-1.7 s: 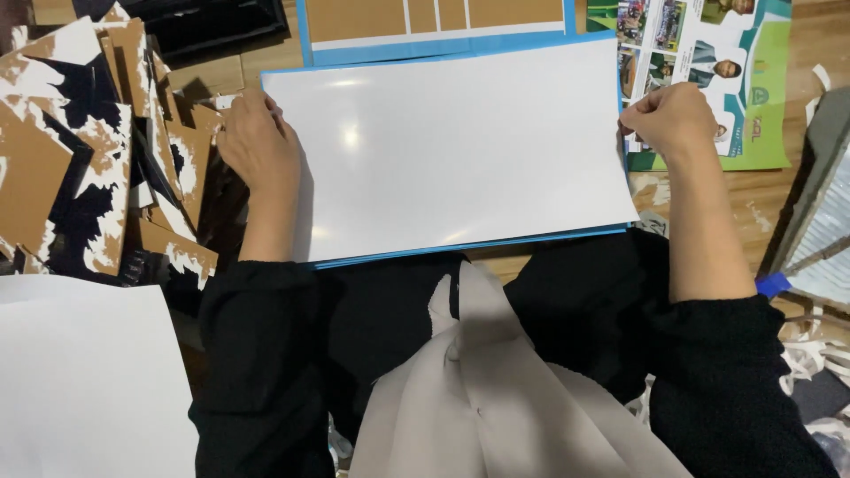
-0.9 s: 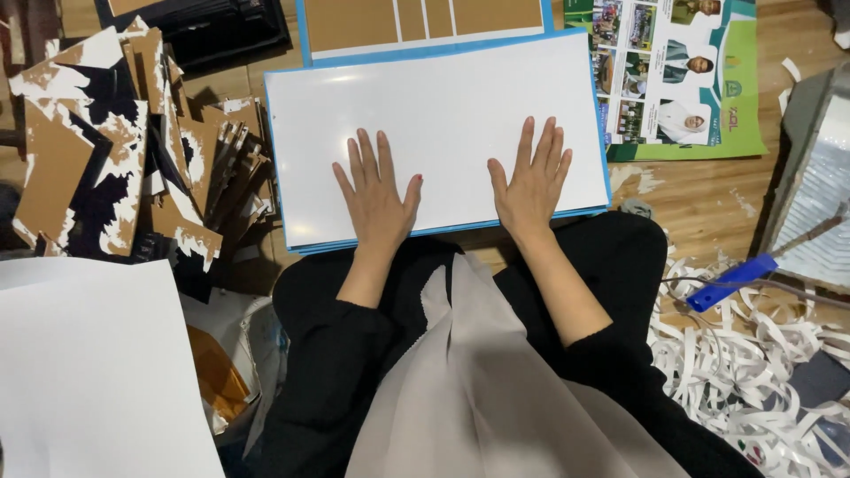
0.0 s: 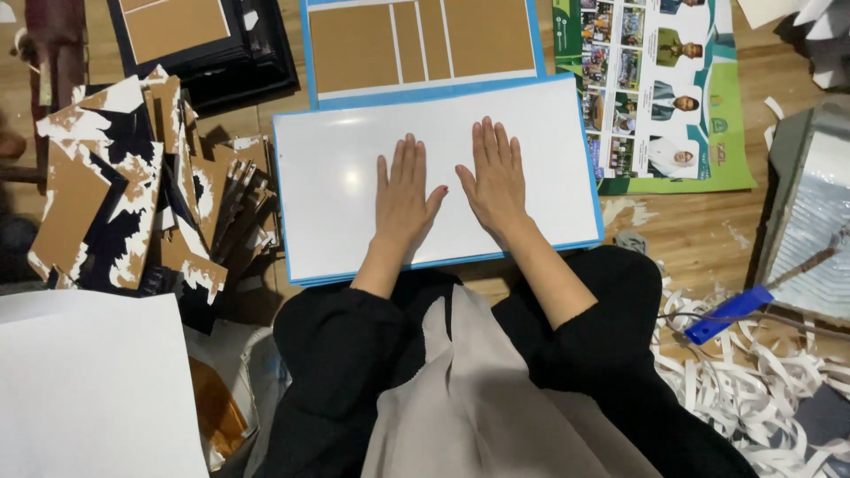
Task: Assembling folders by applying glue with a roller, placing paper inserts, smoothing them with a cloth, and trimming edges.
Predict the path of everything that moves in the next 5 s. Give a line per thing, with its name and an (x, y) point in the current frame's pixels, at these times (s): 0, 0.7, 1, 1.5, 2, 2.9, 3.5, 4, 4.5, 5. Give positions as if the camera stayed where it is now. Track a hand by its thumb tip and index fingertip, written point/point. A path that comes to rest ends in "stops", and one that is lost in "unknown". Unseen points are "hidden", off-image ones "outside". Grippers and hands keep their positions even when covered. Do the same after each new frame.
grey cloth: (630, 243) (630, 243) (630, 243) (630, 243) (651, 219) (315, 221) (276, 113) (306, 294) (414, 196) (405, 250)
left hand: (446, 182)/(416, 146) (348, 138)/(309, 111) (341, 143)/(285, 124) (377, 222)/(328, 192) (435, 228)/(398, 189) (491, 269)/(487, 207) (490, 235)/(482, 191) (500, 263)/(485, 199) (359, 261)/(368, 251) (291, 201)/(300, 155)
right hand: (459, 164)/(479, 127) (515, 110)/(546, 75) (479, 145)/(511, 100) (563, 156)/(589, 133) (655, 227)/(661, 216) (330, 211)/(322, 207) (298, 102)/(298, 103) (319, 288)/(318, 285) (424, 197)/(419, 182) (425, 262)/(411, 251)

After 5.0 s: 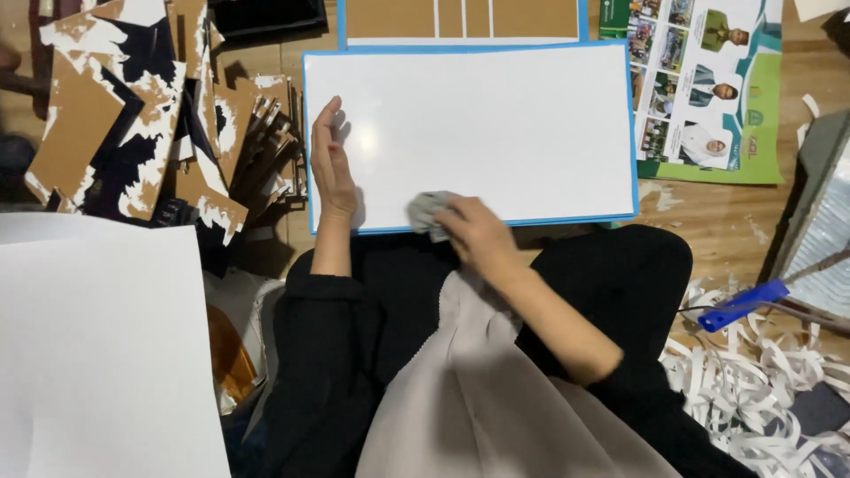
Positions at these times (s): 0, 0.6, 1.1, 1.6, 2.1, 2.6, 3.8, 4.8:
grey cloth: (432, 214) (426, 204) (614, 178) (499, 60) (320, 56) (594, 39) (477, 90) (467, 190)
left hand: (326, 145)/(334, 98) (356, 141)/(352, 97) (364, 132)/(356, 98) (326, 141)/(321, 90) (329, 152)/(299, 90) (345, 137)/(308, 88) (428, 139)/(403, 104) (408, 134)/(381, 102)
right hand: (450, 229)/(437, 215) (444, 220)/(436, 213) (606, 203)/(606, 183) (500, 83)/(499, 58) (309, 98)/(312, 58) (573, 73)/(592, 45) (476, 109)/(483, 111) (466, 200)/(469, 202)

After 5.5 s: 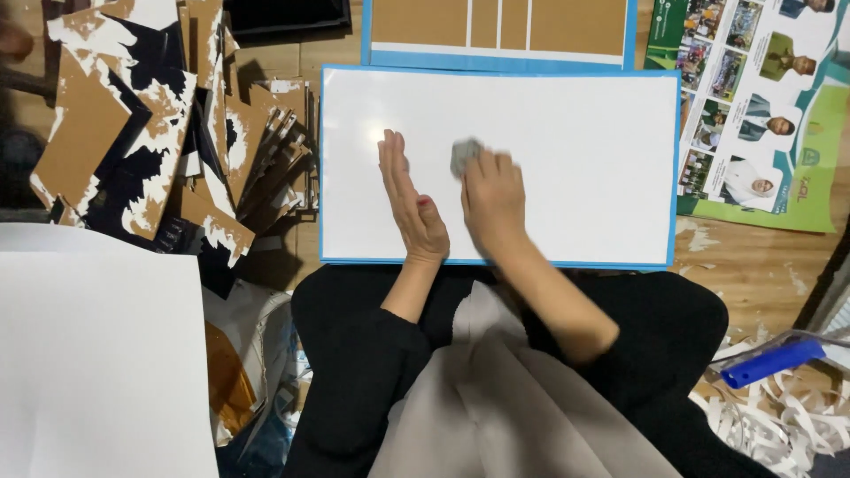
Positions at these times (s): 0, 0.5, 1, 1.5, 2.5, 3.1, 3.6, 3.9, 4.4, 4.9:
grey cloth: (466, 158) (476, 116) (526, 183) (535, 194) (590, 182) (612, 171) (673, 129) (614, 84) (348, 127) (364, 231)
left hand: (420, 201)/(398, 137) (434, 205)/(404, 137) (442, 200)/(411, 135) (449, 197)/(412, 134) (425, 206)/(397, 136) (433, 205)/(399, 140) (452, 202)/(416, 136) (450, 216)/(407, 141) (349, 260)/(302, 180) (293, 240)/(272, 190)
right hand: (467, 178)/(469, 172) (480, 136)/(482, 138) (525, 201)/(529, 203) (533, 208)/(537, 211) (553, 218)/(565, 185) (575, 199)/(596, 167) (630, 154)/(658, 125) (575, 114)/(593, 74) (334, 179)/(320, 140) (365, 280)/(343, 257)

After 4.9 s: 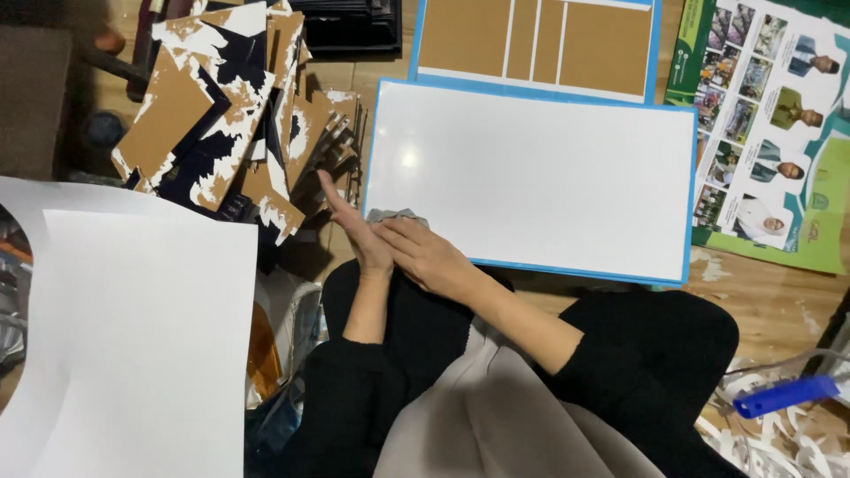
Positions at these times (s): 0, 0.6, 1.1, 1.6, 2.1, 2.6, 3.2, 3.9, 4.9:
grey cloth: (397, 222) (665, 246) (678, 252) (528, 261) (523, 253) (523, 262) (492, 257) (517, 254) (707, 291)
left hand: (337, 219)/(321, 176) (395, 220)/(349, 172) (486, 210)/(455, 167) (486, 206)/(455, 163) (485, 205)/(454, 162) (485, 207)/(454, 163) (478, 203)/(442, 159) (486, 203)/(447, 160) (476, 206)/(445, 163)
right hand: (393, 266)/(376, 244) (640, 267)/(656, 237) (670, 244)/(678, 245) (514, 267)/(518, 269) (516, 257)/(520, 260) (516, 266)/(515, 266) (487, 264)/(486, 264) (517, 259)/(518, 262) (726, 307)/(707, 288)

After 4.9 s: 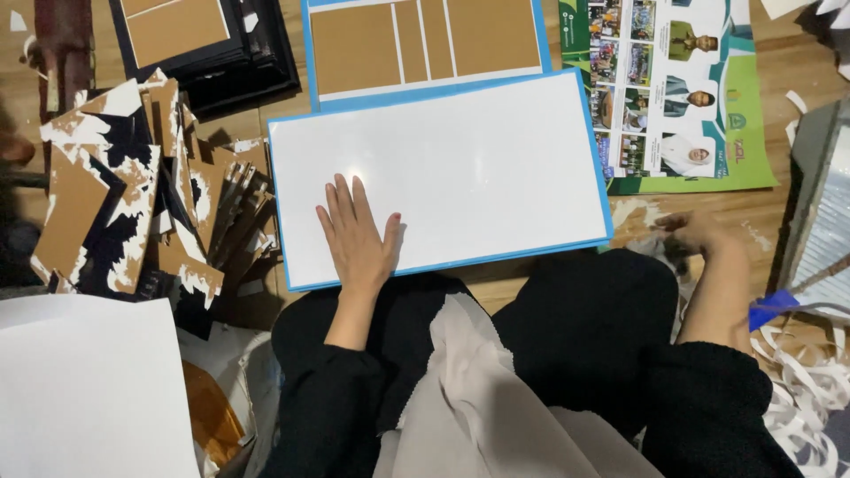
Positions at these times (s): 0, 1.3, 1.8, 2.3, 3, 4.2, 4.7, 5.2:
blue folder cover with brown cardboard panels: (424, 41) (432, 32) (432, 40) (434, 37) outside (441, 184) stops
left hand: (394, 211)/(353, 178) (341, 64)/(307, 87) (327, 65)/(304, 89) (329, 63)/(308, 70) (259, 16)/(245, 6) (290, 242)/(276, 230) (290, 242)/(278, 229) (491, 294)/(479, 223)
right hand: (677, 242)/(657, 228) (523, 51)/(530, 50) (543, 48)/(556, 52) (550, 49)/(558, 50) outside (590, 182)/(603, 172) (590, 182)/(603, 172) (541, 133)/(570, 94)

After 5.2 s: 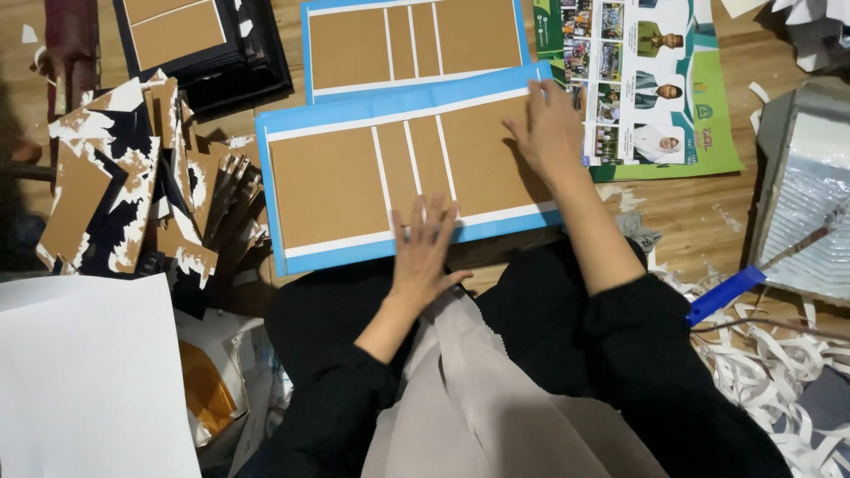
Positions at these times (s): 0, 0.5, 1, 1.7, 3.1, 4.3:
glue roller with blue handle: (776, 260) (776, 260) (776, 260) (803, 252) (839, 204) (689, 142)
left hand: (466, 273)/(450, 203) (498, 252)/(504, 174) (281, 178)/(264, 179) (317, 210)/(266, 185) (460, 183)/(436, 147) (571, 203)/(565, 153)
right hand: (507, 121)/(531, 84) (471, 100)/(486, 80) (565, 110)/(563, 103) (782, 236)/(818, 232) (792, 268)/(809, 238) (661, 210)/(668, 182)

